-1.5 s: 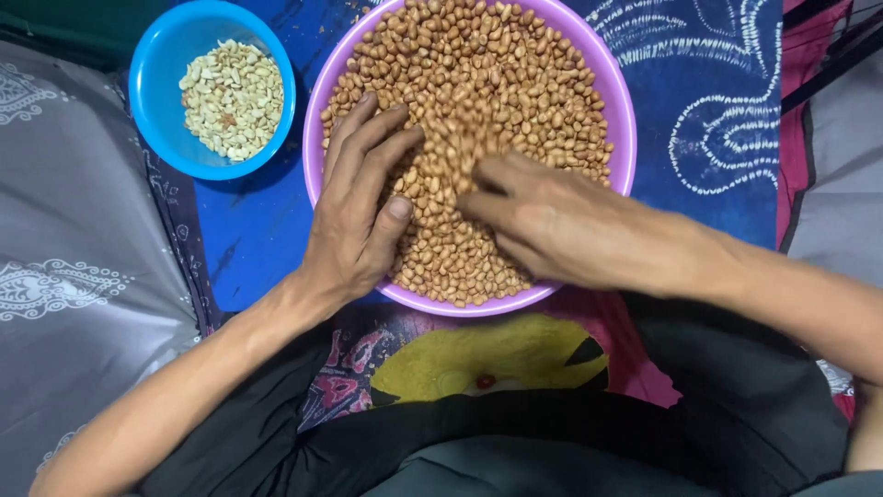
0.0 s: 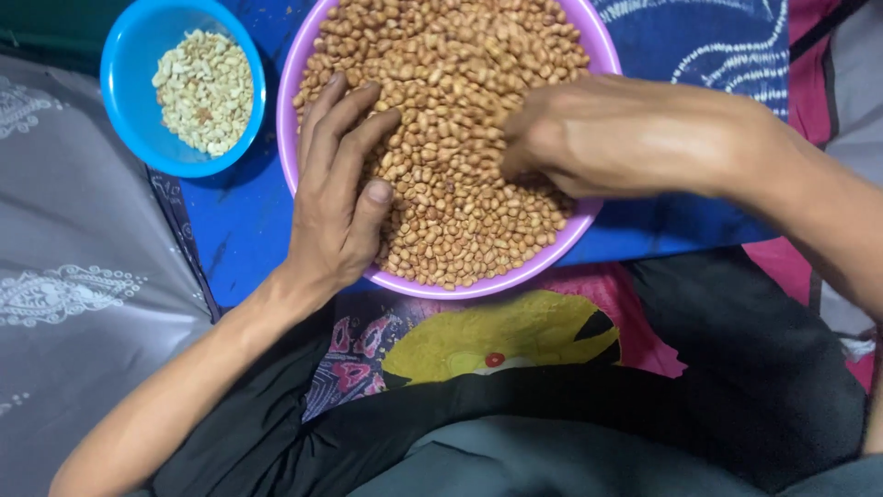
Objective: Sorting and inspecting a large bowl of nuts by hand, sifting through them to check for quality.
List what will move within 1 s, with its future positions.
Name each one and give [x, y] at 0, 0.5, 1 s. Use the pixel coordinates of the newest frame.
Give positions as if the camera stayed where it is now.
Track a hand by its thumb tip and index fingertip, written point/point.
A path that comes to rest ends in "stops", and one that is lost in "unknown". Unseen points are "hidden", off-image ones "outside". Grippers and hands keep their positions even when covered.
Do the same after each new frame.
pile of brown peanuts: [444, 127] [453, 132] [464, 139]
left hand: [385, 182]/[397, 115] [390, 180]/[401, 117] [462, 320]/[450, 316]
right hand: [576, 157]/[538, 177] [527, 121]/[451, 144] [606, 318]/[562, 311]

